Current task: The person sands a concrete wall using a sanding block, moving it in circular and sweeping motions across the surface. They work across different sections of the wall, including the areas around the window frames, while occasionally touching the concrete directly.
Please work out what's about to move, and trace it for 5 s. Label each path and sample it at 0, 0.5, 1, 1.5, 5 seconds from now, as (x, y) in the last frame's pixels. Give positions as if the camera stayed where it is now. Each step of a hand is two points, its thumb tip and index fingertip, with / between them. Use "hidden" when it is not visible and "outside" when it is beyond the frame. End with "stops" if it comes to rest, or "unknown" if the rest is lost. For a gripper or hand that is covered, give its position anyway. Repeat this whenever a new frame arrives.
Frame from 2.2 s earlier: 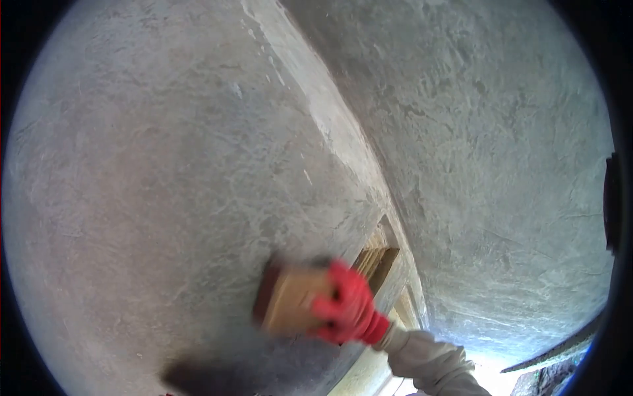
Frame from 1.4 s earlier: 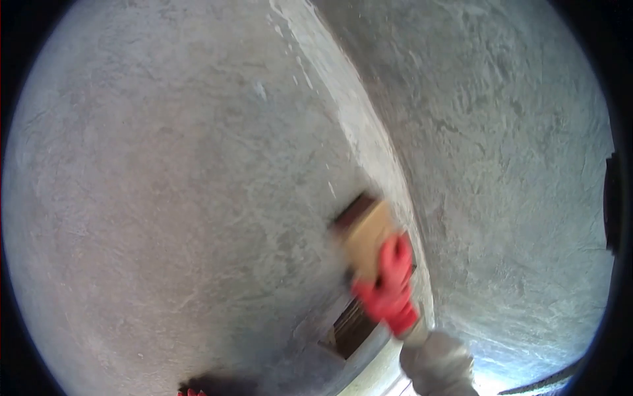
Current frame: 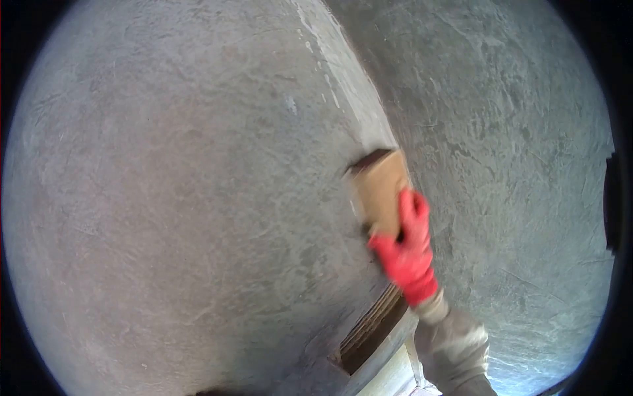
wooden sanding block: hidden (229, 332) (197, 374) outside hidden

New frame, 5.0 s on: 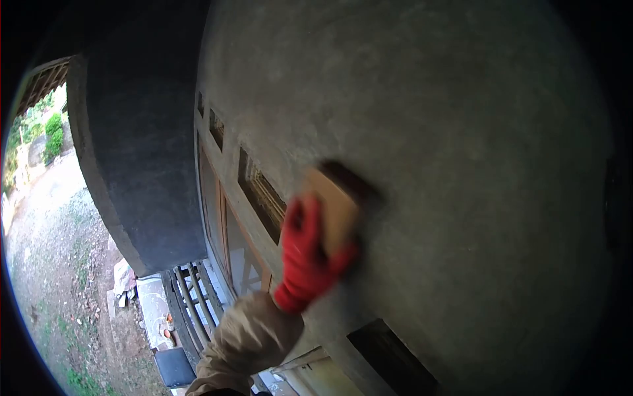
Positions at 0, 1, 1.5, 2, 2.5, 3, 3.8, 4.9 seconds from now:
wooden sanding block: hidden (392, 292) (418, 258) (415, 185) (400, 134) (379, 72) (469, 72) (395, 31)

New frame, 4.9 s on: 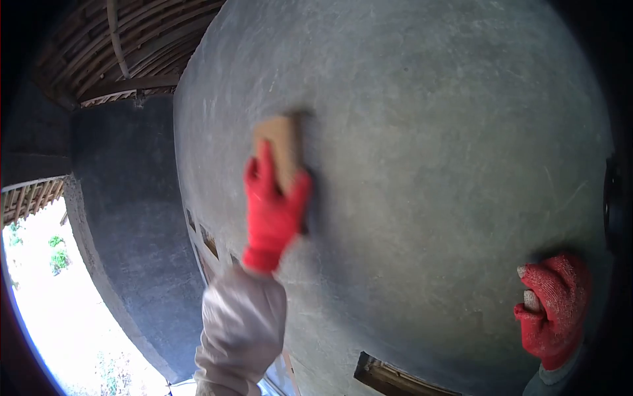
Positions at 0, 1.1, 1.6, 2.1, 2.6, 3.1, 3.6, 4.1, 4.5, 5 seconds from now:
wooden sanding block: (280, 156) (279, 60) outside outside hidden hidden hidden hidden hidden hidden
left hand: (306, 183)/(264, 149) (301, 69)/(264, 62) (449, 12)/outside outside unknown
right hand: (528, 299)/(527, 275) (523, 293)/(527, 271) (510, 300)/(518, 280) (497, 303)/(518, 256) unknown

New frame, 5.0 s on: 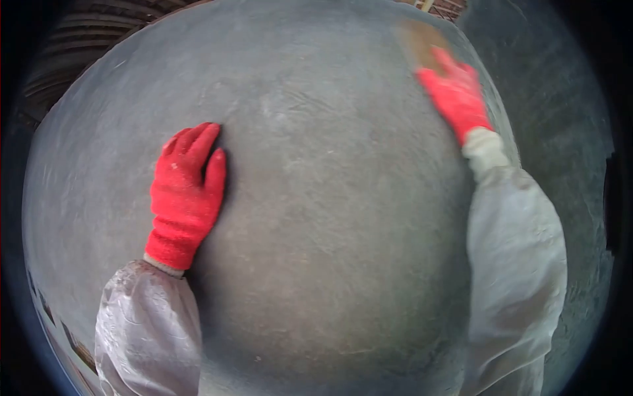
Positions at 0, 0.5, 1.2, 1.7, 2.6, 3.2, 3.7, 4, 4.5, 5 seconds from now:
wooden sanding block: (429, 52) (321, 25) (429, 33) (365, 17) (453, 39) (455, 45) (444, 43) (438, 39) (336, 8) (182, 21)
left hand: (215, 151)/(214, 123) (215, 151)/(214, 124) (216, 152)/(214, 124) (214, 153)/(213, 124) (232, 167)/(233, 127) (236, 172)/(237, 129) (228, 167)/(226, 130) (237, 171)/(229, 135) (158, 199)/(148, 160) (160, 218)/(149, 175)
right hand: (421, 71)/(437, 50) (337, 53)/(351, 23) (415, 47)/(429, 45) (367, 34)/(382, 29) (434, 39)/(446, 48) (440, 46)/(456, 53) (426, 45)/(443, 47) (421, 40)/(441, 48) (316, 18)/(346, 11) (180, 35)/(208, 13)

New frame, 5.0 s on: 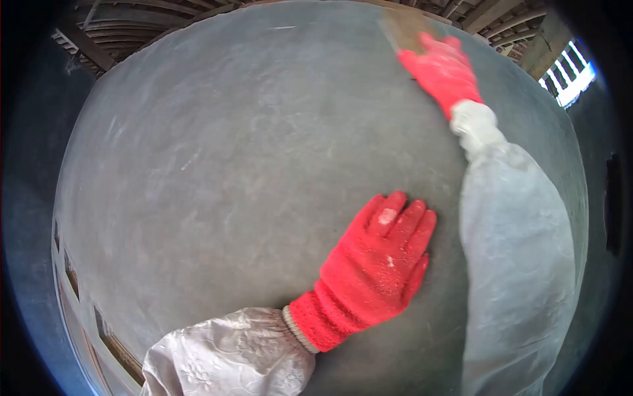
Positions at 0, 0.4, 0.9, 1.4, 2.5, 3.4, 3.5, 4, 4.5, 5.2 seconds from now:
wooden sanding block: (409, 35) (416, 26) (441, 30) (361, 16) (273, 47) (279, 20) (226, 44) (219, 97) (484, 99) (572, 176)
left hand: (418, 256)/(433, 212) (417, 273)/(431, 233) (414, 316)/(411, 294) (322, 316)/(319, 301) (264, 340)/(273, 319) (273, 359)/(289, 336) (273, 357)/(287, 334) (262, 337)/(272, 319) (285, 334)/(294, 315) (371, 362)/(384, 344)
right hand: (412, 51)/(432, 41) (400, 39)/(425, 35) (417, 39)/(444, 32) (339, 33)/(365, 19) (272, 74)/(296, 49) (275, 39)/(298, 23) (243, 56)/(262, 35) (238, 121)/(255, 92) (473, 131)/(487, 119) (561, 192)/(573, 183)

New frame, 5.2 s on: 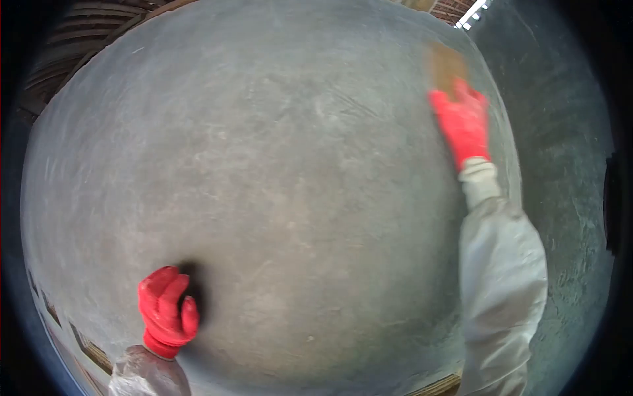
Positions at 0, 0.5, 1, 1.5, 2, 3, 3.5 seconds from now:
wooden sanding block: (449, 75) (503, 99) (306, 103) (287, 152) (413, 139) (493, 172) (456, 172)
left hand: (187, 297)/(181, 276) (177, 298)/(170, 274) (174, 295)/(170, 272) (174, 297)/(170, 274) (175, 298)/(172, 276) (168, 293)/(166, 271) (171, 294)/(169, 271)
right hand: (434, 97)/(457, 85) (486, 107)/(506, 101) (325, 149)/(339, 101) (311, 192)/(329, 138) (407, 184)/(441, 151) (476, 203)/(501, 182) (453, 219)/(478, 190)

